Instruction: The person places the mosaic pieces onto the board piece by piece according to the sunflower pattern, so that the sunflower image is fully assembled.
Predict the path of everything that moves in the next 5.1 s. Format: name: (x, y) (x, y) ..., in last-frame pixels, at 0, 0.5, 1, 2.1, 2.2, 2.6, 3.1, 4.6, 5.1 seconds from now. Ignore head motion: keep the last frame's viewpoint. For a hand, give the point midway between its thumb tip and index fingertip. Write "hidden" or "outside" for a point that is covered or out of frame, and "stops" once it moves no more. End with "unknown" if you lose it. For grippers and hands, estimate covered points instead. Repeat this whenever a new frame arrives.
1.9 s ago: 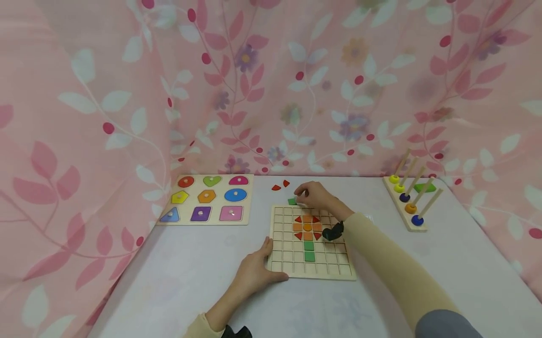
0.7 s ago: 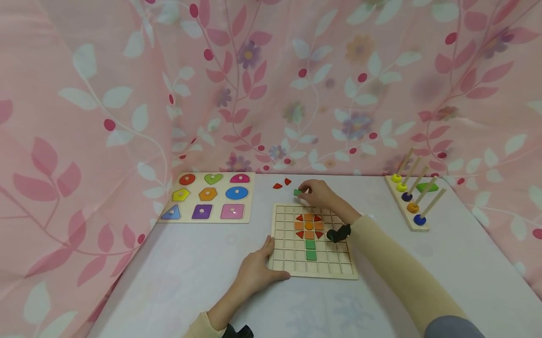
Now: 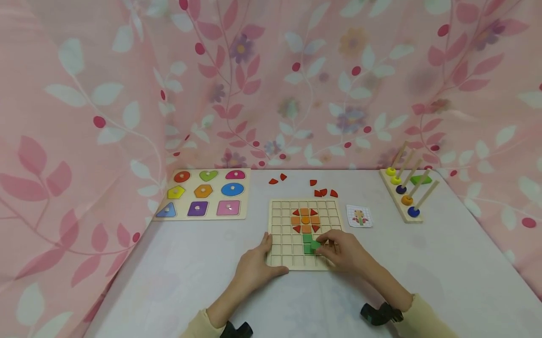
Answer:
green square mosaic tile: (315, 246) (311, 258) stops
right hand: (315, 250) (310, 263) (309, 264) (326, 229) (334, 213) (334, 193) (332, 192) (336, 190) (338, 191)

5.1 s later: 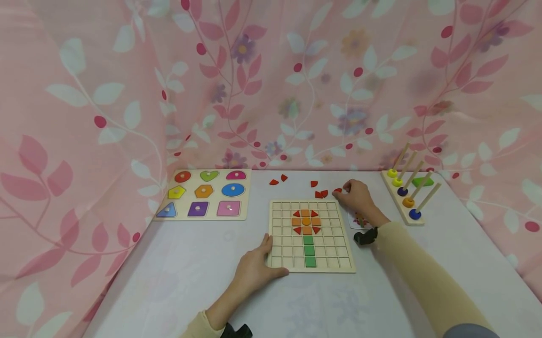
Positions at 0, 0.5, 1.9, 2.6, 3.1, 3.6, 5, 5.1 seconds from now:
red quarter-circle mosaic tile: (338, 191) (335, 190) (320, 239) stops
right hand: (339, 192) (335, 191) (317, 242) (318, 242) (318, 241) (318, 242) (318, 241) (320, 236)

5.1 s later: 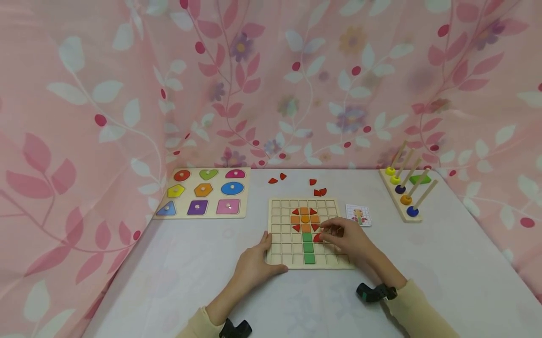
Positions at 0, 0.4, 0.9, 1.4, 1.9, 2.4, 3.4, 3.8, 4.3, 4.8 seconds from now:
red quarter-circle mosaic tile: (317, 192) (317, 192) (316, 193) (316, 190) (317, 189) (323, 205) (327, 237) stops
right hand: (319, 233) (327, 196) (317, 193) (313, 192) (315, 191) (321, 209) (325, 240) stops

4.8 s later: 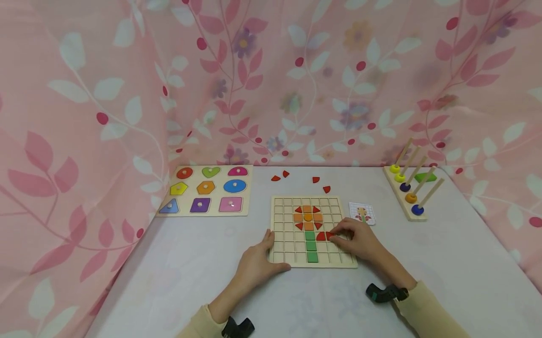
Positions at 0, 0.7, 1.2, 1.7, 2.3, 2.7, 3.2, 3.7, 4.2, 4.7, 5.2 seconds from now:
red quarter-circle mosaic tile: (327, 189) (327, 189) (327, 189) (325, 188) (324, 188) (323, 189) (323, 195) (327, 236) (326, 242) (324, 245) (321, 245)
right hand: (328, 238) (328, 236) (336, 197) (326, 190) (322, 189) (322, 189) (321, 197) (323, 238) (323, 244) stops

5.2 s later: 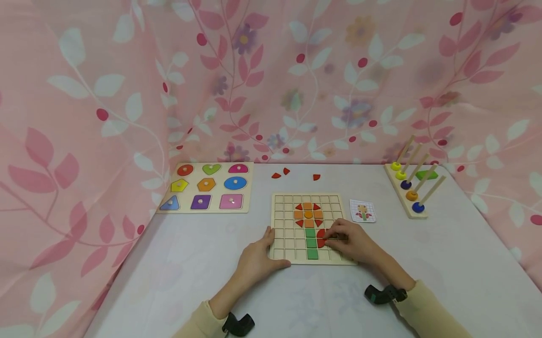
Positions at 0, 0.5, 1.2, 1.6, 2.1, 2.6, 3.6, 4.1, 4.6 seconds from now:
left hand: (280, 246) (281, 247) (281, 247) (281, 247) (281, 247) (280, 246) (276, 172) stops
right hand: (324, 243) (321, 239) (321, 238) (322, 238) (334, 224) (340, 246) stops

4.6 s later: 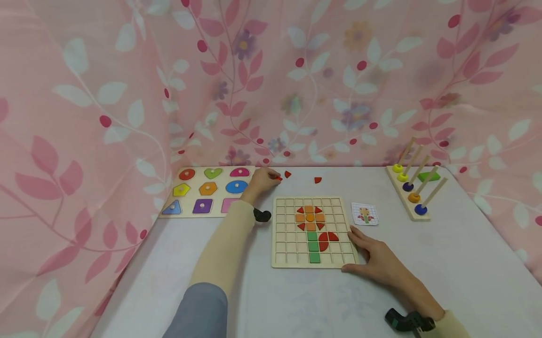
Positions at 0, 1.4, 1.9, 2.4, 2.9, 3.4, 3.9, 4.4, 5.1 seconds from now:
red quarter-circle mosaic tile: (278, 177) (280, 181) (281, 183) (290, 204) (303, 236) stops
left hand: (279, 178) (277, 182) (277, 184) (288, 207) (301, 238) (300, 236) (300, 236) (302, 241) (298, 237)

